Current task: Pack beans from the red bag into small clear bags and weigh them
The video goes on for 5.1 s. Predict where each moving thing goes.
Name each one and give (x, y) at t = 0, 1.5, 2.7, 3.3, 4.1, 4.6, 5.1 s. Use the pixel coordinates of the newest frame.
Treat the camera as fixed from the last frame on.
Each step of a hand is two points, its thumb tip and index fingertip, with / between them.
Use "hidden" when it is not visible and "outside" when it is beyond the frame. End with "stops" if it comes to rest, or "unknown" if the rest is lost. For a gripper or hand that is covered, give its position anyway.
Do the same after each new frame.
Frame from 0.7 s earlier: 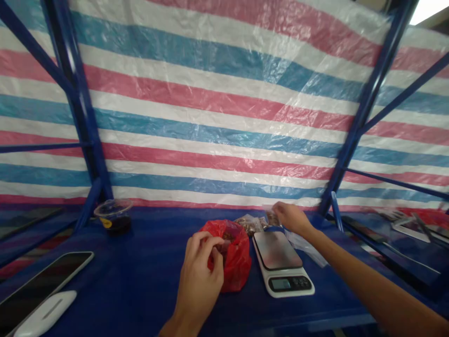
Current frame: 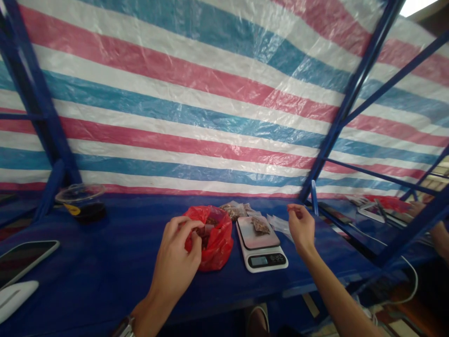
red plastic bag of beans: (212, 238) (212, 238) (212, 238) (212, 238) (212, 238) (201, 241) (195, 236)
small clear bag of beans: (260, 225) (259, 224) (252, 209) stops
small clear zip bag: hidden hidden (275, 223) (268, 227) (206, 267) (177, 252) (190, 248)
left hand: (193, 231)/(203, 226) (194, 233)/(205, 228) (213, 241)/(226, 239) (247, 257)/(241, 233) (226, 272)/(224, 268) (186, 240)/(188, 255) (204, 245)/(195, 248)
right hand: (290, 207)/(285, 206) (258, 222)/(259, 219) (280, 218)/(272, 219) (268, 217)/(268, 225) (219, 279)/(204, 282) (210, 233)/(205, 232) (217, 262)/(212, 277)

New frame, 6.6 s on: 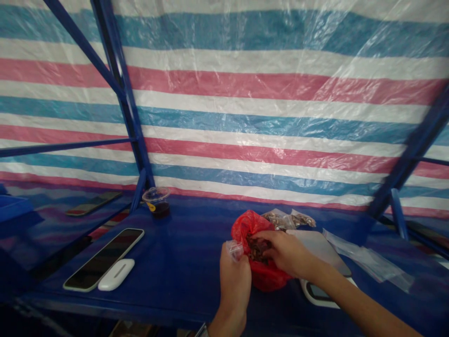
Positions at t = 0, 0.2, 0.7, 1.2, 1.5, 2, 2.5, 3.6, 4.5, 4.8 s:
small clear zip bag: (235, 251) (234, 250) (237, 243) (255, 247) (256, 245) (255, 240) (231, 240) (239, 235) (237, 233) (233, 235)
small clear scoop cup: (261, 246) (260, 246) (260, 244) (267, 242) (269, 241) (267, 235) (263, 239) (261, 235) (263, 224) (265, 245)
left hand: (246, 257)/(242, 243) (243, 257)/(242, 243) (237, 245)/(240, 238) (255, 249)/(258, 240) (265, 249)/(261, 230) (261, 242)/(259, 228) (239, 231)/(239, 242) (244, 236)/(241, 228) (243, 234)/(238, 225) (242, 230)/(239, 237)
right hand: (269, 250)/(254, 243) (267, 252)/(252, 246) (266, 248)/(255, 241) (266, 248)/(255, 234) (272, 245)/(264, 239) (278, 231)/(259, 227) (274, 245)/(259, 241) (264, 240)/(255, 233) (268, 230)/(253, 227) (270, 247)/(261, 246)

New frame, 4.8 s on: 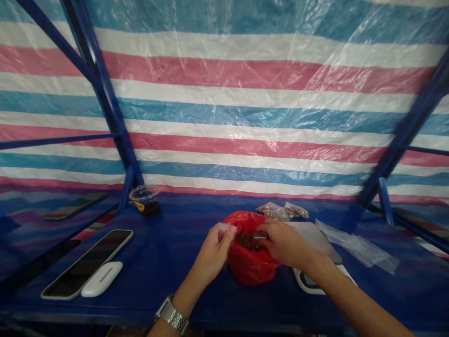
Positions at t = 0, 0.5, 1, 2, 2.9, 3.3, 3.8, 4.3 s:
small clear zip bag: (226, 231) (232, 231) (229, 233) (240, 232) (222, 234) (227, 238) stops
small clear scoop cup: (260, 239) (257, 230) (255, 235) (249, 222) (259, 235) (251, 236) stops
left hand: (235, 225)/(232, 233) (241, 217)/(241, 225) (235, 216)/(237, 223) (245, 233)/(241, 222) (229, 226)/(228, 234) (237, 229)/(230, 235) (235, 226)/(228, 234) (233, 220)/(231, 229)
right hand: (264, 241)/(255, 240) (265, 231)/(252, 225) (257, 241)/(245, 236) (254, 222)/(237, 219) (264, 235)/(254, 236) (256, 240)/(246, 239) (262, 240)/(247, 237) (255, 243)/(243, 240)

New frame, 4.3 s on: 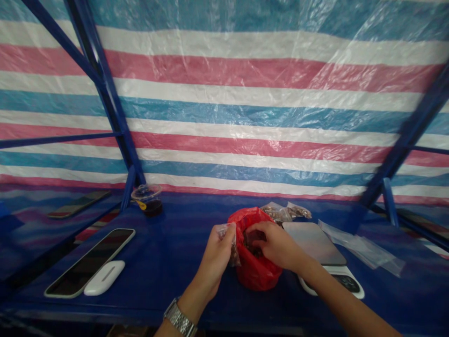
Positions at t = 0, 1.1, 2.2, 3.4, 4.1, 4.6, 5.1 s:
small clear zip bag: (229, 239) (224, 234) (237, 232) (228, 237) (232, 236) (226, 229) (293, 221)
small clear scoop cup: (253, 239) (249, 239) (255, 216) (251, 221) (243, 227) (248, 241) (252, 242)
left hand: (236, 220)/(234, 228) (234, 225)/(230, 229) (237, 240)/(237, 223) (229, 237)/(232, 233) (232, 238)/(236, 233) (230, 235)/(225, 216) (266, 252)/(246, 209)
right hand: (258, 243)/(246, 240) (256, 244)/(246, 237) (261, 220)/(248, 212) (255, 227)/(245, 221) (248, 231)/(237, 224) (251, 235)/(243, 225) (309, 211)/(306, 213)

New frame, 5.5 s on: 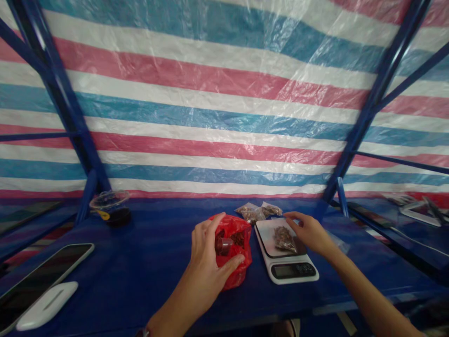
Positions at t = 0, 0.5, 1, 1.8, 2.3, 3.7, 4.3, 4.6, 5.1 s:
small clear zip bag: (283, 239) (283, 239) (283, 239) (273, 232) (237, 239) (236, 237) (282, 238) stops
left hand: (232, 248)/(223, 215) (227, 239)/(230, 229) (228, 239)/(233, 230) (257, 252)/(253, 238) (245, 238)/(246, 244) unknown
right hand: (288, 218)/(282, 217) (297, 215)/(290, 215) (295, 215)/(288, 215) (276, 215)/(275, 219) (234, 225)/(225, 218) (243, 227)/(239, 220) (288, 220)/(285, 218) (300, 217)/(293, 217) (294, 216)/(287, 216)

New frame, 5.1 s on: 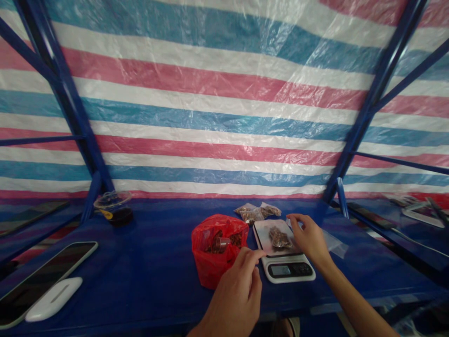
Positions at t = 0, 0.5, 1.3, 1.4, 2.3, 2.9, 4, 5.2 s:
red plastic bag of beans: (219, 248) (219, 248) (219, 248) (219, 248) (219, 248) (219, 248) (223, 251) (221, 237)
small clear zip bag: (279, 238) (279, 238) (244, 238) (237, 237) (237, 245) (237, 245) (255, 212) (255, 212)
left hand: (255, 269)/(271, 255) (253, 267)/(268, 254) (244, 235)/(242, 227) (236, 229)/(237, 226) (231, 233)/(235, 231) (231, 232)/(235, 236) (208, 252)/(212, 229) (195, 241)/(201, 244)
right hand: (292, 217)/(285, 217) (286, 217)/(282, 218) (250, 227)/(251, 219) (242, 230)/(244, 220) (236, 228)/(236, 236) (232, 232)/(231, 238) (238, 230)/(230, 232) (248, 237)/(235, 211)

